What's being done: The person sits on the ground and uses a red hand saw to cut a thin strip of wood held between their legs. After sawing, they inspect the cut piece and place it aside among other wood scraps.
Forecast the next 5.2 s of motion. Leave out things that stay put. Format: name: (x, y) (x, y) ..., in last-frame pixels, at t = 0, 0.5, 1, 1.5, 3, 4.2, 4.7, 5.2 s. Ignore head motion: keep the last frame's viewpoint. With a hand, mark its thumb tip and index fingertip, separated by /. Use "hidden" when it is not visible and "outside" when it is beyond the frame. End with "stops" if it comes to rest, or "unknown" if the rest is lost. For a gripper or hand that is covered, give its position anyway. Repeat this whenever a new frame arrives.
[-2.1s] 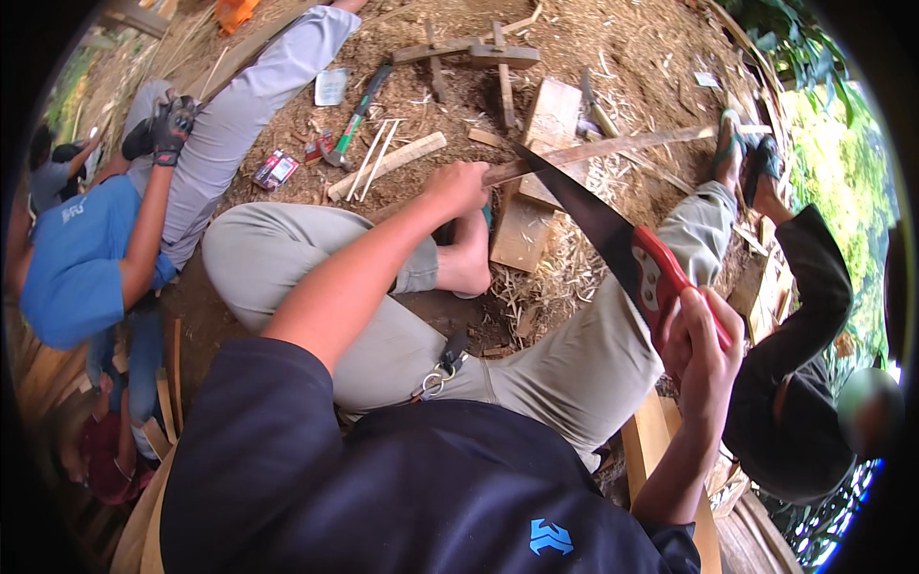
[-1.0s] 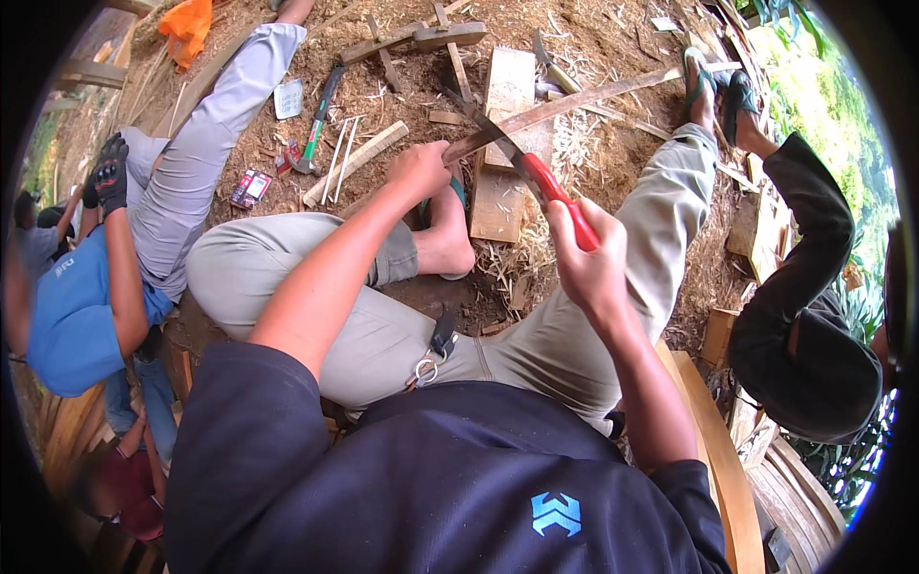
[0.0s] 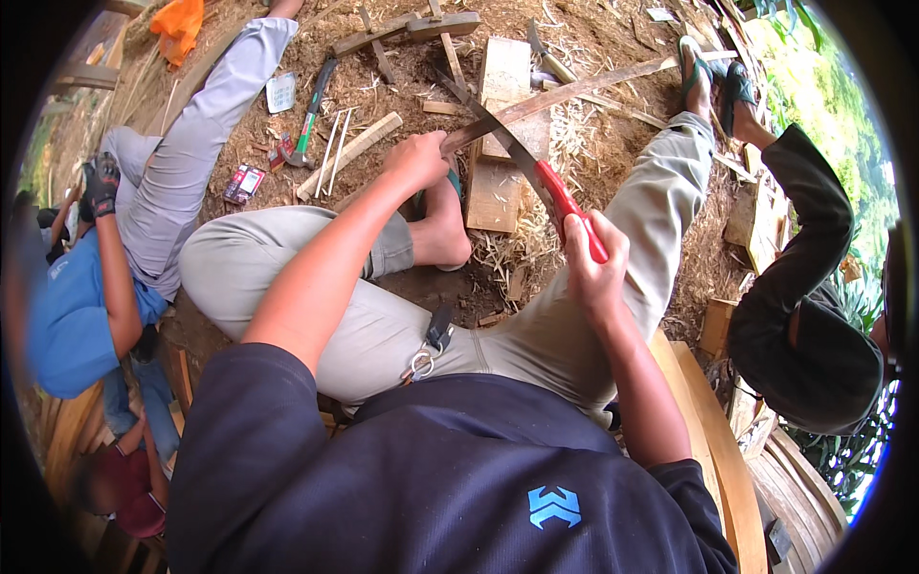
red-handled hand saw: (534, 168) (532, 160) (517, 147) (516, 141) (597, 230) (617, 225) (534, 139) (521, 157)
right hand: (571, 216)/(575, 239) (578, 198)/(583, 230) (553, 181)/(557, 199) (543, 183)/(546, 198) (647, 280)/(647, 311) (693, 275)/(681, 309) (559, 148)/(564, 179) (549, 210)/(560, 231)

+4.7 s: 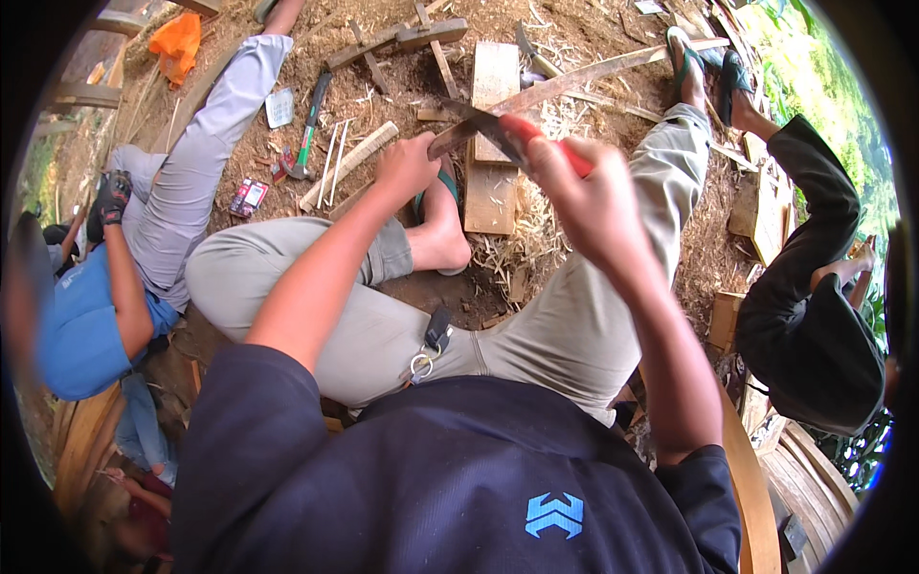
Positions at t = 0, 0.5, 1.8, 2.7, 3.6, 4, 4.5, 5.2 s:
red-handled hand saw: (514, 138) (507, 157) (509, 151) (592, 173) (607, 228) (600, 187) (572, 152) (555, 190)
right hand: (538, 145)/(548, 175) (538, 207)/(551, 227) (554, 188)/(560, 204) (644, 212)/(638, 240) (670, 276)/(666, 307) (678, 201)/(673, 250) (624, 147)/(601, 157) (587, 246)/(595, 273)

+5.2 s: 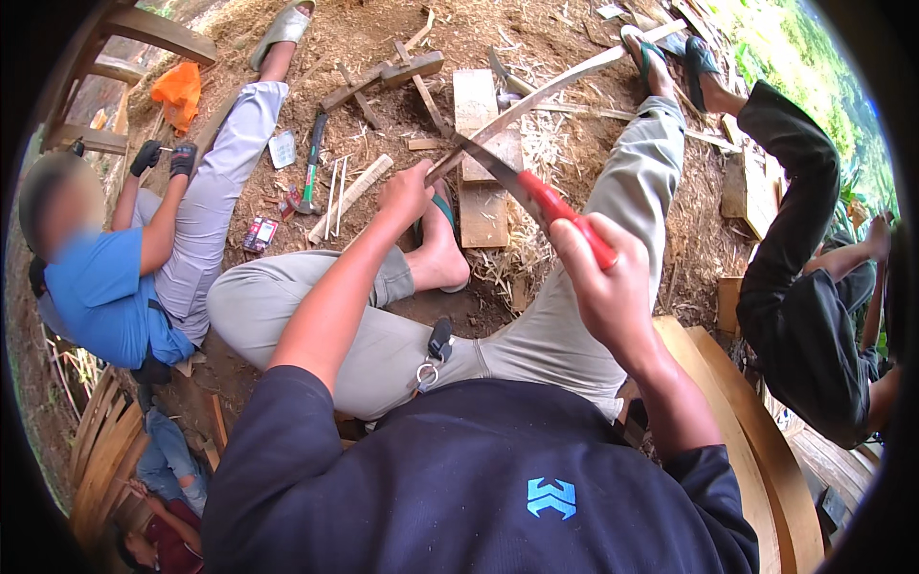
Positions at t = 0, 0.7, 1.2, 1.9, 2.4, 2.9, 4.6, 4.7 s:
red-handled hand saw: (524, 188) (511, 195) (557, 194) (575, 216) (570, 222) (572, 216) (571, 236) (571, 235)
right hand: (559, 233)/(573, 259) (549, 255)/(574, 263) (606, 229)/(608, 255) (628, 262)/(630, 289) (627, 271)/(628, 299) (637, 261)/(642, 293) (623, 290)/(625, 307) (624, 290)/(626, 308)

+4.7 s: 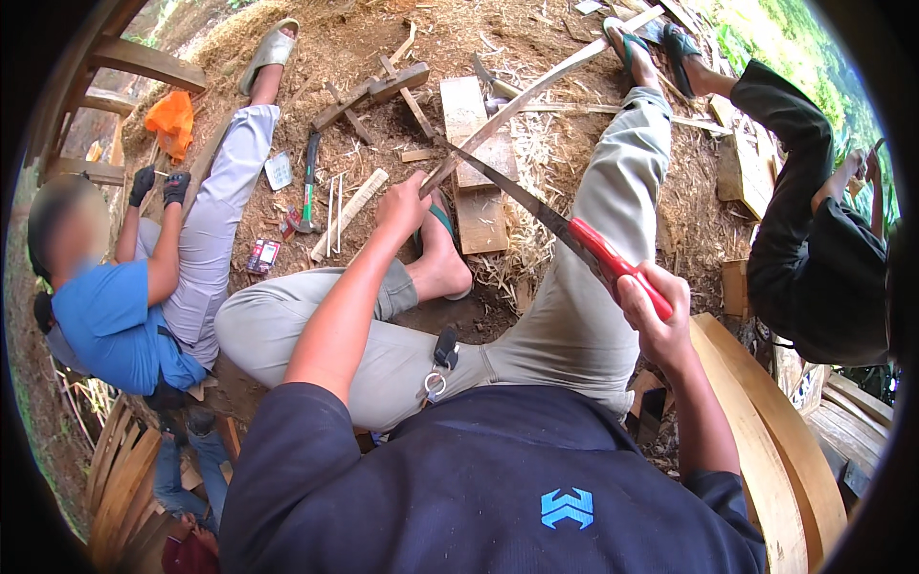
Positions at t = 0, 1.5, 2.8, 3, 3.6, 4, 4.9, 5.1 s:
red-handled hand saw: (566, 231) (496, 176) (584, 223) (578, 209) (520, 167) (522, 157) (529, 178) (509, 157)
long thin wood strip: (517, 102) (509, 121) (512, 113) (507, 116) (506, 109) (507, 106) (492, 115) (486, 118)
right hand: (623, 280)/(627, 298) (530, 213)/(536, 226) (648, 256)/(653, 287) (647, 231)/(654, 270) (560, 174)/(568, 199) (551, 153)/(548, 166) (558, 186)/(554, 200) (534, 154)/(540, 168)

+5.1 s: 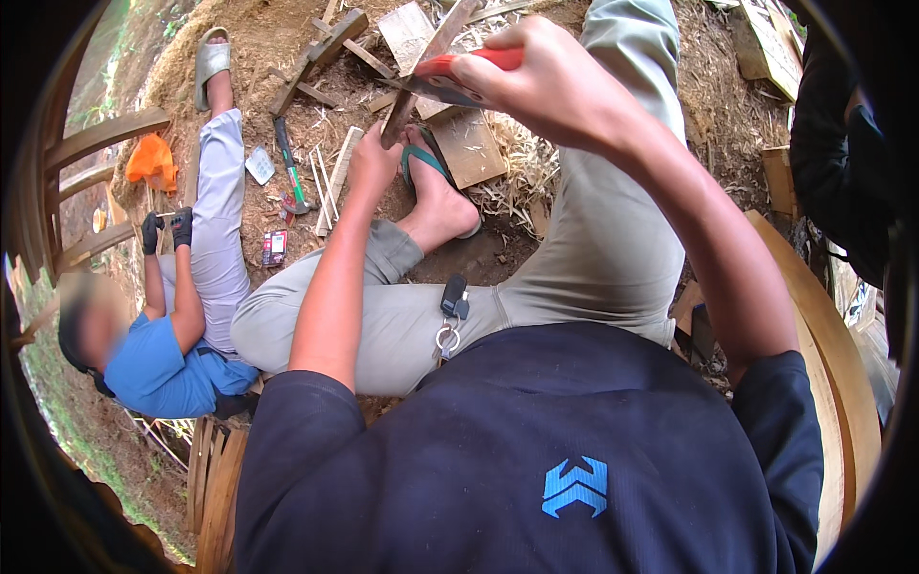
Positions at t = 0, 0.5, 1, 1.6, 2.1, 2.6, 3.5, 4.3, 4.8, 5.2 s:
red-handled hand saw: (438, 80) (432, 97) (418, 88) (426, 104) (393, 11) (491, 120) (497, 115) (500, 100) (482, 92) (417, 95)
long thin wood strip: (442, 37) (429, 33) (448, 23) (473, 0) (467, 19) (469, 16) (454, 30) stops
left hand: (398, 143)/(379, 122) (385, 137)/(373, 119) (398, 139)/(382, 120) (409, 136)/(402, 120) (410, 142)/(403, 128) (410, 141)/(398, 123) (407, 142)/(396, 122) (412, 139)/(402, 128) stops
right hand: (462, 68)/(488, 79) (469, 125)/(490, 134) (446, 88)/(470, 103) (454, 111)/(481, 122) (495, 72)/(546, 102) (557, 157)/(573, 177) (573, 149)/(593, 169) (577, 114)/(599, 145) (550, 100)/(585, 136) (466, 111)/(498, 124)

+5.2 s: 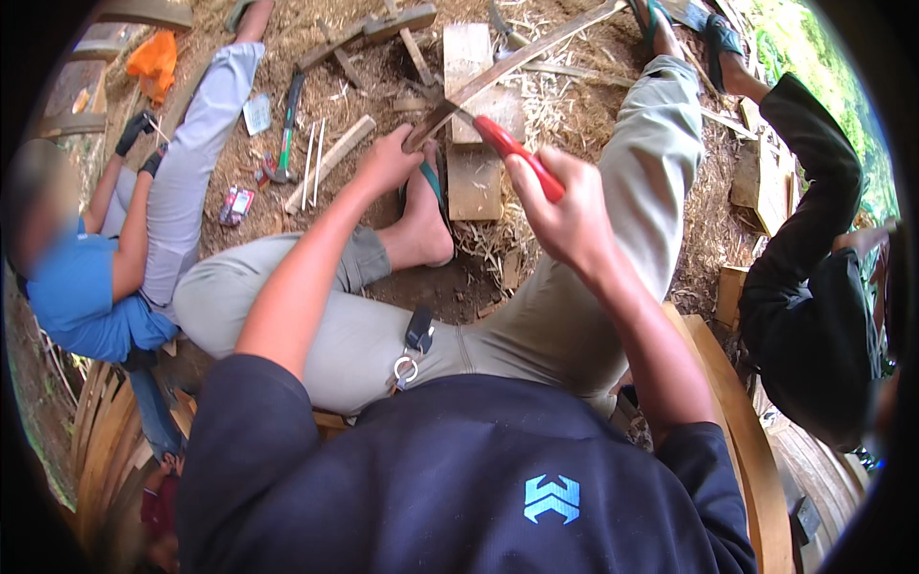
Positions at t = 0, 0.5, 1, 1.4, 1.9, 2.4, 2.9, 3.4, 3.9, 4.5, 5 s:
red-handled hand saw: (480, 128) (486, 134) (594, 67) (563, 159) (574, 185) (506, 149) (541, 115) (519, 153) (490, 101) (596, 155) (745, 182)
long thin wood strip: (503, 67) (502, 71) (498, 68) (503, 66) (512, 59) (494, 62) (502, 62) (508, 58) (514, 52) (563, 36) (563, 36)
short cut wood piece: hidden hidden hidden hidden hidden hidden hidden hidden hidden (391, 126) outside
left hand: (420, 153)/(411, 142) (423, 154)/(414, 143) (418, 151)/(408, 139) (418, 150)/(408, 141) (418, 153)/(410, 138) (421, 152)/(413, 139) (426, 151)/(419, 139) (420, 154)/(411, 140) (413, 154)/(404, 135) (393, 145)/(386, 128) (332, 30)/(332, 3)
right hand: (521, 165)/(537, 187) (530, 167)/(539, 179) (645, 142)/(638, 171) (621, 210)/(622, 232) (642, 233)/(644, 259) (590, 156)/(605, 183) (617, 125)/(621, 158) (569, 190)/(587, 220) (531, 123)/(556, 150) (649, 223)/(641, 250) (775, 337)/(745, 339)

